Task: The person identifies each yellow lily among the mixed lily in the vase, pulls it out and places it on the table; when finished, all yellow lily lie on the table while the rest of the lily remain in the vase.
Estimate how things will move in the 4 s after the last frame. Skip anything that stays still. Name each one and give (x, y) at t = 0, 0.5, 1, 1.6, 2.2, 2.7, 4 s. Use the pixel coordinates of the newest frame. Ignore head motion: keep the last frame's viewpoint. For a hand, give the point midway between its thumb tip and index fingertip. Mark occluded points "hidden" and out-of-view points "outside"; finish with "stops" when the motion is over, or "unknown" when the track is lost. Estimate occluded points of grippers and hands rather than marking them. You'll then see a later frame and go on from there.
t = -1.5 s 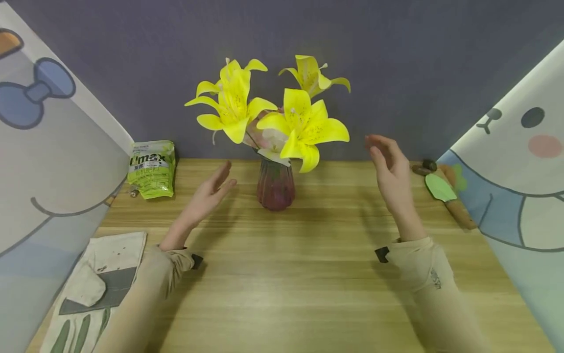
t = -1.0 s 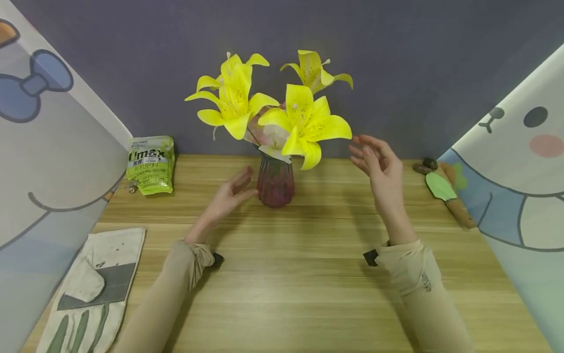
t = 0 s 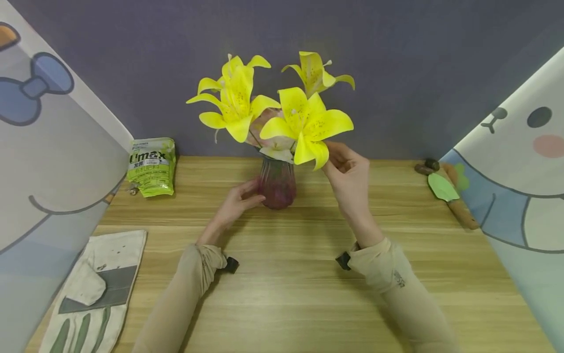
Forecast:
yellow lily with green stem: (307, 126) (305, 128) (307, 126) (298, 124) (317, 120) (330, 112) (395, 94)
right hand: (319, 146) (315, 146) (300, 142) (296, 140) (305, 130) (312, 128) (358, 109)

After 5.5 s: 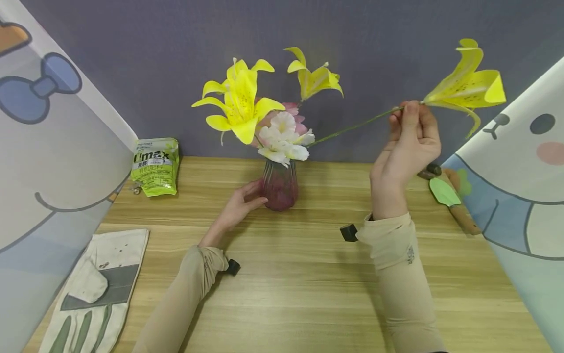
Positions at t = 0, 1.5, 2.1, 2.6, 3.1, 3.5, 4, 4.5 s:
yellow lily with green stem: (460, 90) (394, 116) (328, 156) (319, 162) (314, 165) stops
right hand: (417, 98) (384, 137) (328, 175) (317, 180) (314, 183) (314, 182) (321, 173) (338, 116)

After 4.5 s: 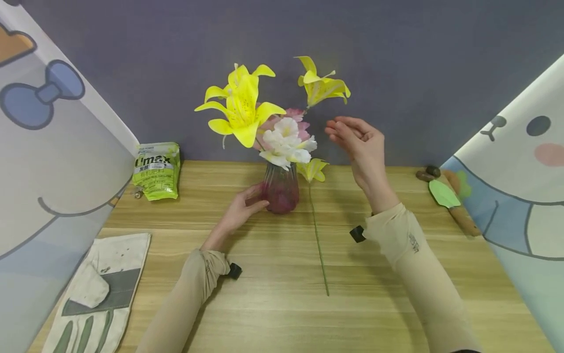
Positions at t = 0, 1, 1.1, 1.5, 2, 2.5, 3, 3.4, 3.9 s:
yellow lily with green stem: (319, 86) (317, 86) (318, 87) (327, 84) (345, 84) (357, 83) (376, 82) (389, 81) (405, 83)
right hand: (337, 119) (300, 108) (300, 109) (306, 107) (319, 105) (329, 101) (344, 98) (358, 96) (369, 94)

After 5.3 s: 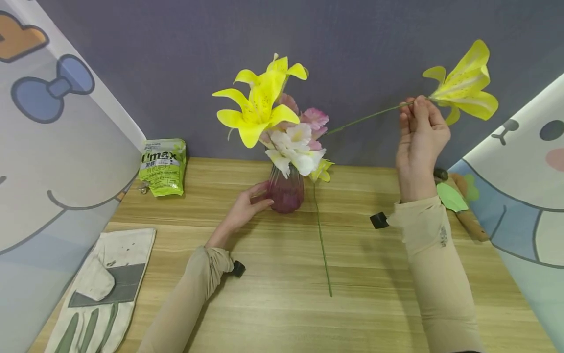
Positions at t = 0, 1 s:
yellow lily with green stem: (460, 88) (483, 88)
right hand: (423, 91) (448, 93)

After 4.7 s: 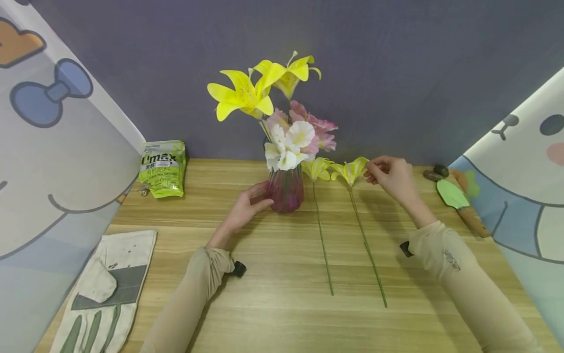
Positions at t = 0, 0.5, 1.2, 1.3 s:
right hand: (368, 165) (345, 115) (294, 102) (293, 104)

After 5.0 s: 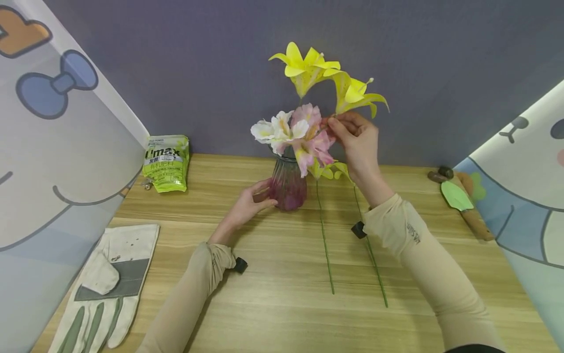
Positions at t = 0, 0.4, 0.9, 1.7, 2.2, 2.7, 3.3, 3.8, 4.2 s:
yellow lily with green stem: (354, 94) (360, 94) (365, 89) (383, 86) (395, 76) (416, 68) (441, 66) (446, 61) (458, 54)
right hand: (331, 115) (336, 113) (341, 110) (355, 105) (366, 96) (383, 89) (402, 83) (408, 76) (420, 73)

